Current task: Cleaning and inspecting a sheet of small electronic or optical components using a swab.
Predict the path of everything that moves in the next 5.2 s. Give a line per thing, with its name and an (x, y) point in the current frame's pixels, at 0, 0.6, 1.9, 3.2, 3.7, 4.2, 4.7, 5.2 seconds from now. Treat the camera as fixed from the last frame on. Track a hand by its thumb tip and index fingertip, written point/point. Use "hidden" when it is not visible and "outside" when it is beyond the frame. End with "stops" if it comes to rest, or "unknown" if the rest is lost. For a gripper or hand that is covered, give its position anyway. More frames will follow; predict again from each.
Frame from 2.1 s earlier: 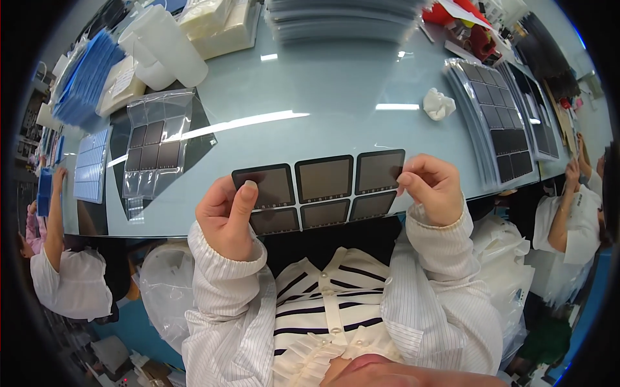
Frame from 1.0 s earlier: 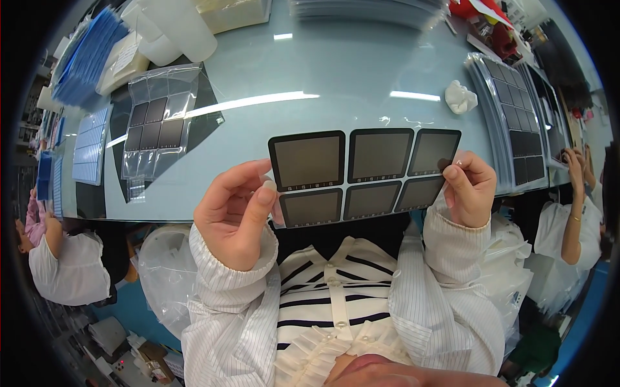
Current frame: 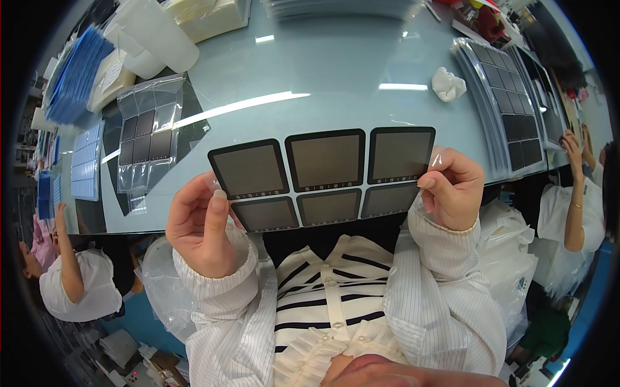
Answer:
clear sheet of black-framed panels: (325, 181) (296, 185) (294, 158) (334, 166) (327, 166) (338, 155) (322, 151) (328, 143)
left hand: (216, 197)/(208, 172) (195, 197)/(189, 175) (197, 206)/(179, 170) (229, 220)/(215, 176) (230, 220)/(213, 174) (244, 222)/(228, 167) (236, 221)/(220, 170) (242, 206)/(229, 156)
right hand: (418, 172)/(424, 175) (394, 190)/(399, 188) (420, 132)/(420, 133) (444, 133)/(441, 127) (439, 131)/(439, 122) (448, 119)/(443, 105) (434, 107)/(426, 99) (435, 109)/(428, 94)

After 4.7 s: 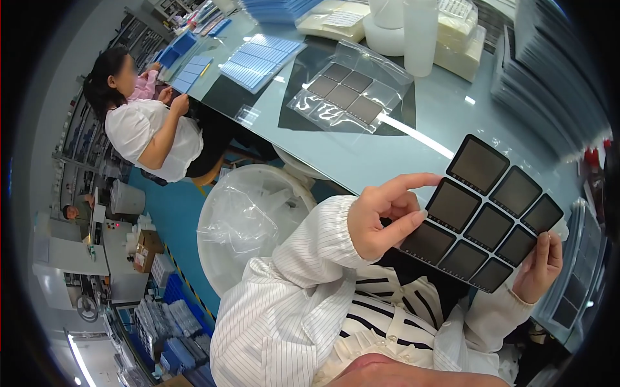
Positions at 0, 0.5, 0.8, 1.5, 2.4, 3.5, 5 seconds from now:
clear sheet of black-framed panels: (484, 217) (490, 214) (492, 211) (497, 215) (506, 200) (496, 196) (475, 181)
left hand: (414, 217)/(433, 177) (422, 210)/(437, 172) (425, 202)/(439, 168) (428, 203)/(439, 167) (417, 218)/(430, 182) (406, 195)/(415, 160) (372, 170)/(378, 135)
right hand: (545, 237)/(544, 229) (546, 239)/(547, 227) (544, 234)/(545, 226) (547, 233)/(548, 224) (566, 216)/(566, 203) (562, 212)/(562, 200) (556, 191)/(553, 178)

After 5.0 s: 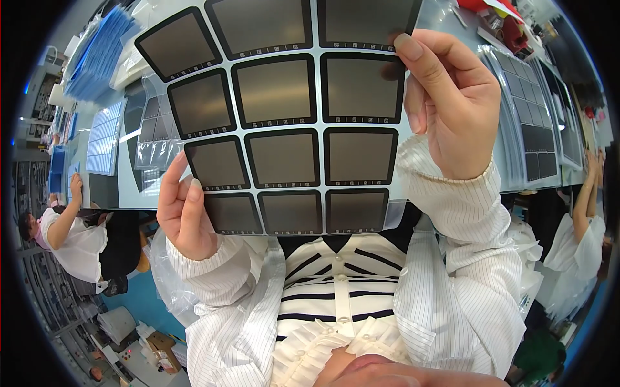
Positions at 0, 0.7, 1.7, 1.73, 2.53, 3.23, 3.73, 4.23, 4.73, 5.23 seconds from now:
clear sheet of black-framed panels: (281, 121) (270, 109) (322, 110) (325, 110) (381, 106) (373, 102) (346, 107) (336, 108) (344, 104) (345, 110)
left hand: (192, 186)/(181, 148) (190, 199)/(181, 157) (237, 197)/(225, 156) (237, 198)/(226, 157) (268, 199)/(261, 143) (253, 184)/(238, 126) (222, 182)/(206, 130) (232, 205)/(201, 125) (277, 197)/(231, 132) (282, 207)/(258, 138)
right hand: (415, 47)/(400, 35) outside outside outside (501, 4)/(488, 1) outside outside outside unknown

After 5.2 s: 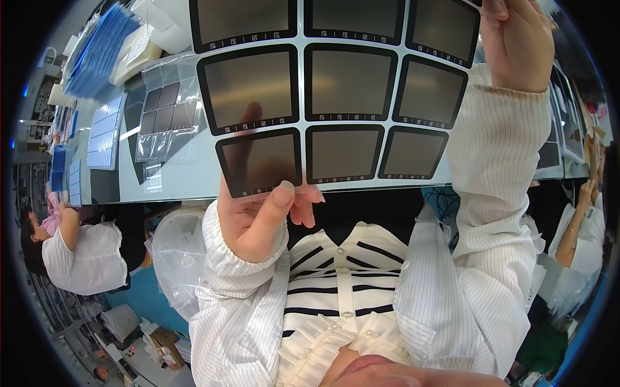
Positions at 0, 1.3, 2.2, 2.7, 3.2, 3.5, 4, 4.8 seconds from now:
clear sheet of black-framed panels: (344, 87) (344, 131) (346, 136) (348, 133) (346, 125) (352, 130) (351, 119) (347, 140)
single dark black-framed panel: hidden hidden hidden (349, 170) (319, 168) (289, 167) (222, 165) (252, 169)
left hand: (282, 189)/(258, 121) (239, 184)/(252, 135) (286, 198)/(267, 152) (342, 198)/(312, 179) (318, 167)/(300, 175) (277, 162)/(284, 170) (199, 144)/(228, 133) (279, 162)/(269, 131)

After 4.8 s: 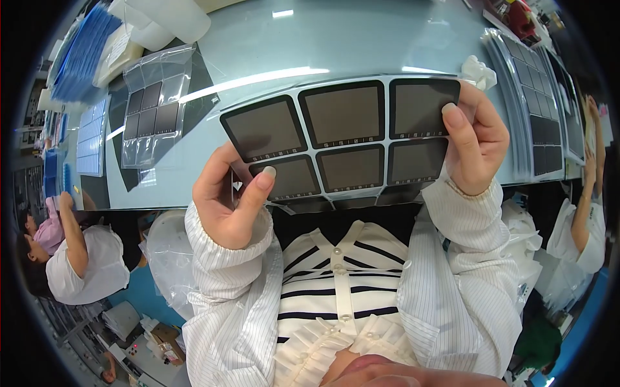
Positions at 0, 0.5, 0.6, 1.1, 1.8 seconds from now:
clear sheet of black-framed panels: (344, 150) (339, 127) (338, 131) (334, 161) (310, 154)
single dark black-framed panel: (239, 183) (237, 189) (240, 190) (244, 207) (221, 199)
left hand: (268, 174)/(256, 139) (267, 186)/(202, 113) (267, 190)/(204, 117) (268, 211)/(221, 143) (251, 205)/(188, 141)
right hand: (448, 110)/(440, 80) (450, 125)/(469, 64) (443, 137)/(456, 76) (421, 167)/(413, 121) (407, 162)/(416, 102)

